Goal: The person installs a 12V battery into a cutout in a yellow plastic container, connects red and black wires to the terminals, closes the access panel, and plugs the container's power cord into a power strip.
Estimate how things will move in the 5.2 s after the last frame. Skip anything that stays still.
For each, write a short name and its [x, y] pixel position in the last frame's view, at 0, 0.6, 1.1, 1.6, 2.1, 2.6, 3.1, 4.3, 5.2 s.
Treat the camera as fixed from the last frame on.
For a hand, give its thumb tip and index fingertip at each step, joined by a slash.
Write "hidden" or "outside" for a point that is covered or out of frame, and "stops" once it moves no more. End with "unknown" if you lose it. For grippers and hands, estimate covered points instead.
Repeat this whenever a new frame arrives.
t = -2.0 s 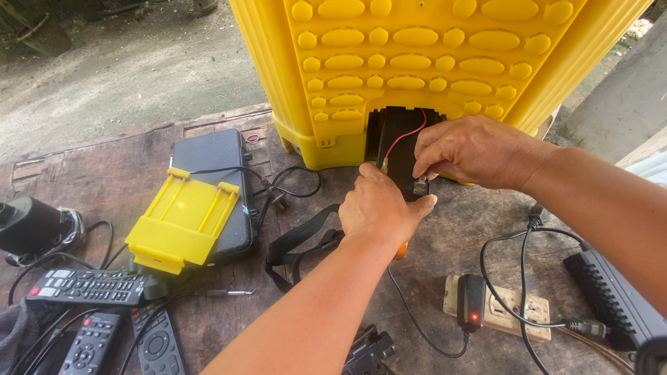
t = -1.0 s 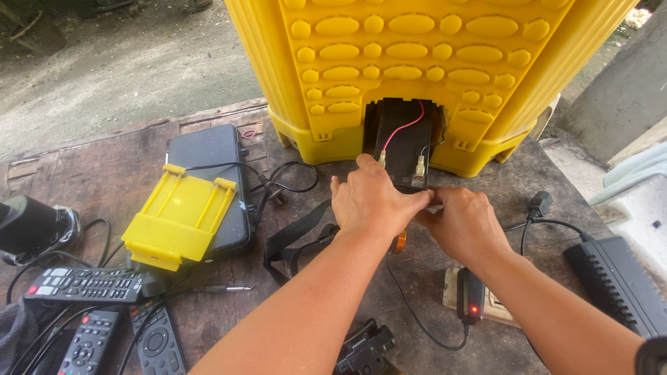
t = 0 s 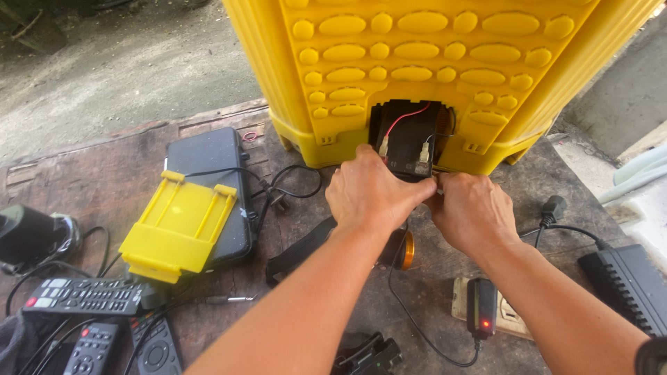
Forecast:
black 12V battery: [409, 141] [407, 136] [409, 135] [407, 123] [407, 125] [408, 120] [408, 120] [403, 127] [403, 127]
black charger cord connector: [552, 208] [552, 208] [552, 208] [552, 208] [552, 208] [552, 208] [552, 208] [501, 217] [492, 223]
left hand: [431, 185]/[374, 170] [435, 181]/[375, 167] [443, 181]/[380, 165] [442, 142]/[386, 135] [404, 137]/[374, 152] [399, 117]/[384, 138] [400, 117]/[387, 136] [447, 236]/[439, 235] [355, 177]/[348, 158]
right hand: [434, 199]/[439, 190] [438, 192]/[441, 189] [443, 191]/[449, 189] [426, 154]/[436, 153] [422, 143]/[429, 151] [420, 130]/[430, 135] [419, 145]/[426, 142] [505, 243]/[513, 210] [468, 190]/[454, 178]

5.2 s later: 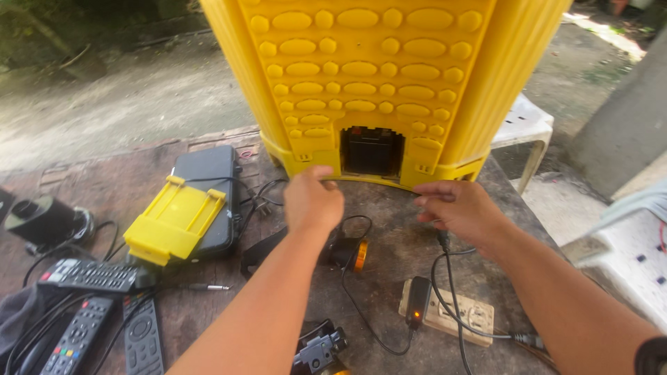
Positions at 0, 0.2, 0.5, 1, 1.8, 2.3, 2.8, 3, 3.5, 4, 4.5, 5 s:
yellow plastic access panel: [175, 219] [175, 219] [188, 212] [193, 215] [308, 199] [324, 188] [346, 183] [357, 190] [363, 185] [363, 178] [369, 171] [366, 165]
left hand: [329, 184]/[326, 169] [248, 197]/[231, 176] [183, 223]/[127, 217] [170, 235]/[141, 232] [291, 193]/[269, 179] [307, 181]/[286, 159] [329, 176]/[316, 154] [339, 183]/[327, 174] [353, 175]/[326, 179] [357, 170]/[333, 175] [362, 165]/[346, 169] [363, 166]/[339, 170]
right hand: [424, 201]/[417, 192] [388, 199]/[378, 193] [332, 204]/[324, 196] [286, 214]/[279, 206] [347, 192]/[360, 178] [369, 171]/[369, 147] [387, 174]/[380, 164] [400, 192]/[396, 175] [368, 216]/[375, 186] [376, 205]/[378, 184] [392, 180]/[393, 177] [390, 175]/[391, 173]

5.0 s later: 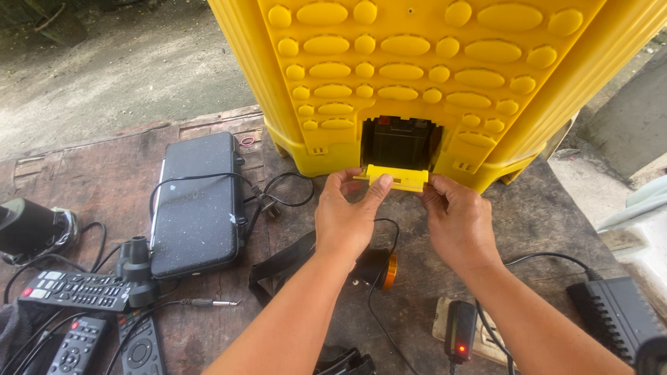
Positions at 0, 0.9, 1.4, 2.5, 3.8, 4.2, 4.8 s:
yellow plastic access panel: [396, 178] [402, 146] [405, 151] [409, 149] [355, 153] stops
large yellow plastic container: [409, 73] [409, 73] [409, 73] [409, 73] [414, 83] [405, 86] [402, 88]
left hand: [391, 178]/[359, 177] [392, 124]/[380, 148] [393, 122]/[379, 140] [398, 119]/[373, 153] [263, 21]/[230, 40] [227, 0]/[229, 17] outside/[235, 2]
right hand: [422, 187]/[421, 183] [414, 158]/[432, 137] [432, 160]/[434, 138] [485, 181]/[474, 166] [623, 116]/[593, 115] [579, 154]/[546, 139] [529, 183]/[522, 167]

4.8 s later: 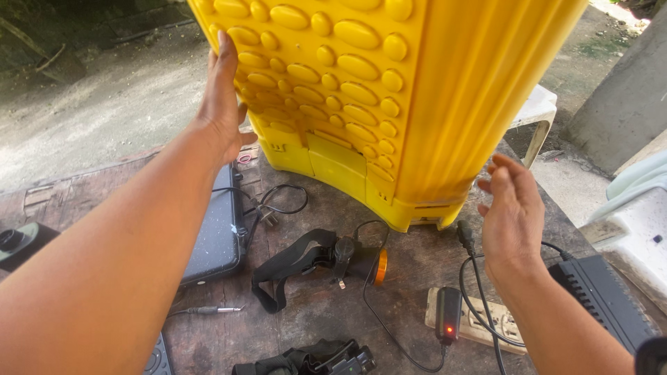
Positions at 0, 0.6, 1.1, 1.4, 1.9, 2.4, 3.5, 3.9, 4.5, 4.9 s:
large yellow plastic container: [375, 99] [361, 82] stops
black charger cord connector: [465, 233] [469, 234] [520, 186] [520, 183] [515, 180] [527, 180] [491, 168] [487, 164] [492, 164] [486, 164]
left hand: [225, 33]/[221, 38] [399, 190]/[399, 188] [485, 212]/[472, 195] [493, 206]/[458, 170] [504, 206]/[460, 168] [509, 199]/[476, 168] [510, 201]/[484, 167] [506, 220]/[469, 189] [510, 221]/[474, 193] [518, 224]/[493, 196]
right hand: [495, 172]/[491, 159] [462, 255]/[476, 236] [529, 206]/[516, 199] [520, 199]/[511, 205] [520, 193]/[507, 199] [529, 194]/[512, 195] [506, 181]/[503, 170] [506, 174]/[504, 164] [500, 174]/[526, 155] [494, 180]/[520, 150]

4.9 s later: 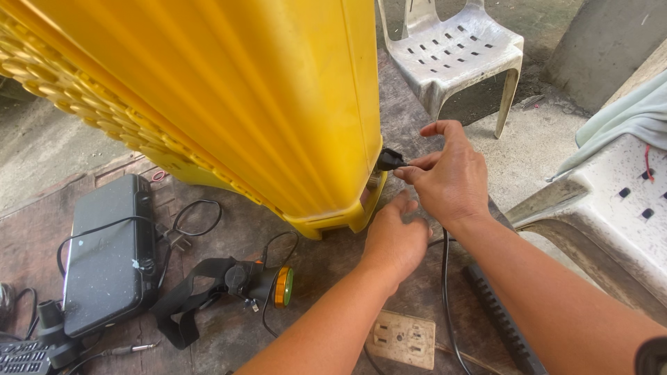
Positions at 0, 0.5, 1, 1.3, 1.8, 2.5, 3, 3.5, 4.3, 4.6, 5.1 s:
black two-prong power plug: outside outside outside outside outside hidden hidden hidden [401, 218] [492, 211] [443, 311]
beige power strip: [397, 340] [397, 340] [397, 340] [397, 340] [397, 340] [377, 363] [368, 372] outside outside outside outside
left hand: [423, 227]/[407, 192] [417, 225]/[407, 193] [418, 278]/[415, 252] [427, 307]/[425, 278] [426, 318]/[419, 274] [368, 350]/[385, 339] [368, 347]/[385, 332] [365, 347]/[377, 335] [393, 317]/[420, 326] [409, 357]/[407, 311] outside/[352, 296]
right hand: [400, 176]/[427, 138] [398, 173]/[423, 140] [405, 180]/[410, 178] [454, 208]/[443, 202] [495, 230]/[487, 221] [401, 316]/[388, 286] [428, 366]/[413, 325] [461, 370]/[451, 348] [428, 279]/[426, 246] [485, 262]/[465, 248] [439, 354]/[462, 327]

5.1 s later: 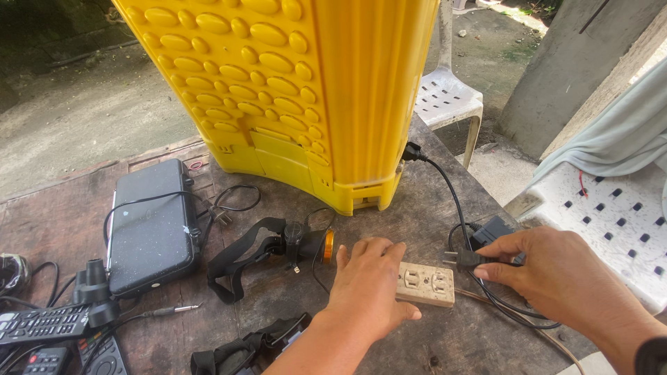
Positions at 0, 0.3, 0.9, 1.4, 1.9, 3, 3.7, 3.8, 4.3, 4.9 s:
black two-prong power plug: [467, 259] [461, 267] [454, 293] [453, 287] [456, 275] [452, 262] [444, 243] [438, 239] [402, 237] [399, 241]
beige power strip: [412, 282] [414, 278] [410, 277] [406, 281] [405, 283] [404, 263] [402, 246] [402, 249] [396, 253] [394, 250]
left hand: [416, 321]/[398, 244] [409, 315]/[400, 247] [402, 314]/[394, 242] [396, 305]/[395, 242] [396, 302]/[399, 248] [391, 281]/[387, 232] [386, 256]/[387, 210] [387, 262]/[386, 208] [360, 255]/[361, 201] [318, 245]/[324, 203]
right hand: [478, 273]/[489, 259] [467, 278]/[479, 263] [466, 304]/[465, 291] [466, 304]/[467, 287] [466, 293]/[470, 272] [461, 273]/[461, 256] [454, 249]/[452, 236] [450, 245]/[446, 232] [413, 242]/[410, 231] [413, 236]/[416, 231]

